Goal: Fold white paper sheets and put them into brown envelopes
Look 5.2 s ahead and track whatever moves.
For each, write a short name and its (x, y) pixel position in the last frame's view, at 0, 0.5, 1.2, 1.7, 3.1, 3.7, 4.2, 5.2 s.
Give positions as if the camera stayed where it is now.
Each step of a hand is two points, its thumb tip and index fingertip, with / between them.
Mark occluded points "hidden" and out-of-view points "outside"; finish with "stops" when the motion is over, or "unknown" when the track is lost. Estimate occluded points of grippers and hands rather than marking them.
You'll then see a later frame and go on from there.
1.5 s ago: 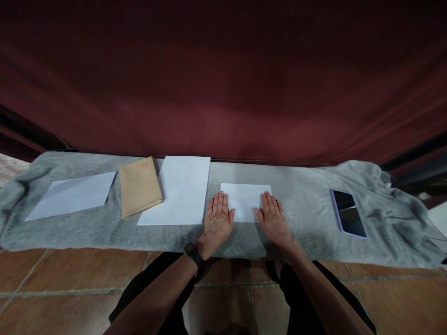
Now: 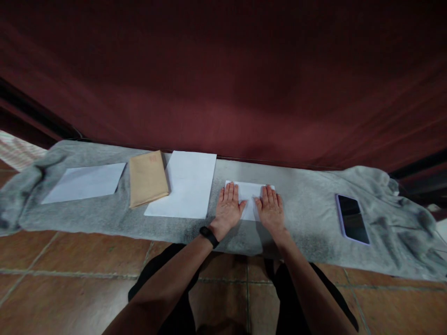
left hand: (244, 201)/(236, 186) (244, 203)/(237, 189) (242, 202)/(236, 188) (259, 205)/(255, 191) (247, 200)/(243, 186) (245, 201)/(237, 185) (246, 201)/(237, 185) (262, 218)/(259, 200)
right hand: (257, 200)/(264, 188) (265, 203)/(274, 191) (254, 208)/(257, 194) (259, 208)/(258, 194) (255, 199)/(259, 188) (271, 198)/(275, 190) (274, 199)/(276, 198) (274, 198)/(275, 191)

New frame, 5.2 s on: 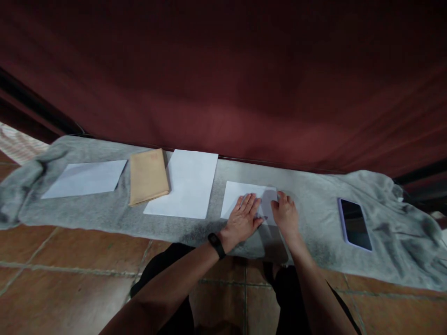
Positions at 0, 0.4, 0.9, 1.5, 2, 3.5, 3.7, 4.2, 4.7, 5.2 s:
left hand: (263, 221)/(260, 201) (259, 221)/(260, 202) (256, 219)/(256, 202) (242, 203)/(236, 188) (249, 202)/(251, 189) (244, 211)/(249, 197) (243, 210)/(247, 198) (249, 208)/(249, 194) (252, 208)/(254, 195) (254, 208)/(254, 196)
right hand: (275, 200)/(277, 193) (253, 202)/(252, 191) (255, 203)/(255, 191) (258, 202)/(265, 190) (253, 200)/(253, 190) (256, 211)/(257, 198) (254, 215)/(258, 201) (260, 207)/(259, 197) (254, 202)/(254, 191) (256, 202)/(257, 190)

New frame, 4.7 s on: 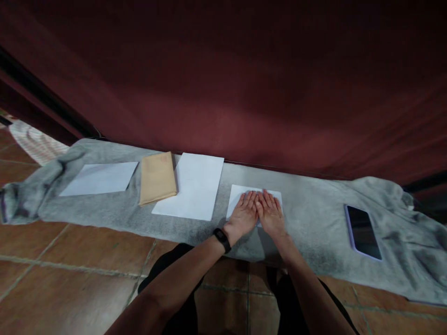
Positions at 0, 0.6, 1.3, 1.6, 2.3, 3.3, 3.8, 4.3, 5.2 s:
left hand: (257, 212)/(259, 198) (259, 212)/(259, 200) (248, 205)/(241, 190) (239, 201)/(234, 188) (243, 193)/(239, 183) (237, 197)/(232, 177) (236, 195)/(241, 179) (253, 208)/(256, 193) (246, 205)/(241, 189)
right hand: (259, 205)/(259, 194) (261, 206)/(262, 194) (272, 208)/(278, 196) (275, 207)/(282, 197) (244, 222)/(253, 200) (282, 209)/(283, 200) (281, 210)/(286, 199) (255, 200)/(255, 192) (270, 207)/(278, 195)

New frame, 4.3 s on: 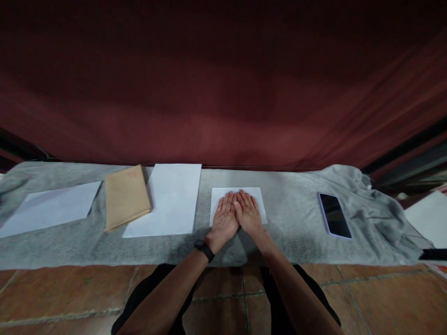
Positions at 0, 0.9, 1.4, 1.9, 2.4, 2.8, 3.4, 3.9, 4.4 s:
left hand: (235, 212)/(237, 196) (228, 210)/(221, 194) (231, 222)/(228, 205) (228, 213)/(224, 198) (233, 203)/(235, 191) (232, 202)/(227, 189) (225, 203)/(215, 191) (243, 226)/(241, 209) (244, 230)/(240, 209)
right hand: (236, 204)/(236, 195) (251, 208)/(258, 195) (245, 222)/(249, 205) (250, 208)/(252, 196) (237, 199)/(238, 190) (243, 200)/(248, 189) (257, 204)/(262, 191) (244, 218)/(243, 204) (263, 206)/(263, 199)

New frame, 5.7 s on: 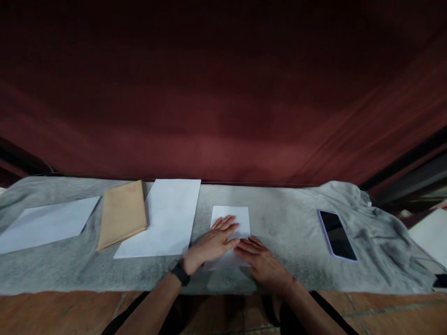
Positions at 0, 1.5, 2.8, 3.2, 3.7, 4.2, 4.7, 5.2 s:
folded white paper sheet: (230, 235) (232, 225) stops
left hand: (238, 244)/(240, 228) (217, 223)/(216, 223) (217, 218)/(214, 216) (213, 220)/(213, 217) (240, 231)/(232, 214) (231, 230)/(222, 214) (228, 229)/(222, 213) (248, 240)/(252, 228)
right hand: (244, 268)/(231, 252) (249, 223)/(252, 227) (231, 230)/(235, 215) (231, 230)/(235, 214) (235, 231)/(234, 215) (244, 228)/(247, 213) (248, 233)/(248, 216) (237, 260)/(233, 245)

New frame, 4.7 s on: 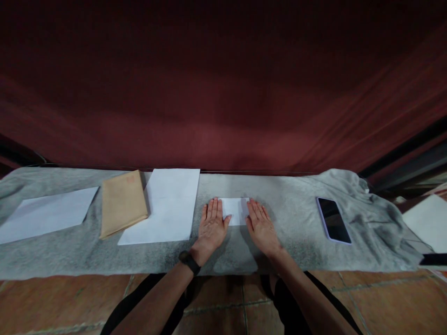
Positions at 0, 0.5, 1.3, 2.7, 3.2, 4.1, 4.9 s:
left hand: (228, 216)/(221, 201) (247, 226)/(251, 215) (248, 218)/(252, 206) (225, 226)/(221, 208) (218, 225)/(226, 216) (238, 223)/(237, 216) (227, 215)/(227, 212)
right hand: (248, 220)/(247, 204) (237, 244)/(233, 231) (254, 222)/(248, 213) (240, 214)/(244, 200) (230, 229)/(233, 212) (251, 211)/(248, 211) (245, 216)/(239, 205)

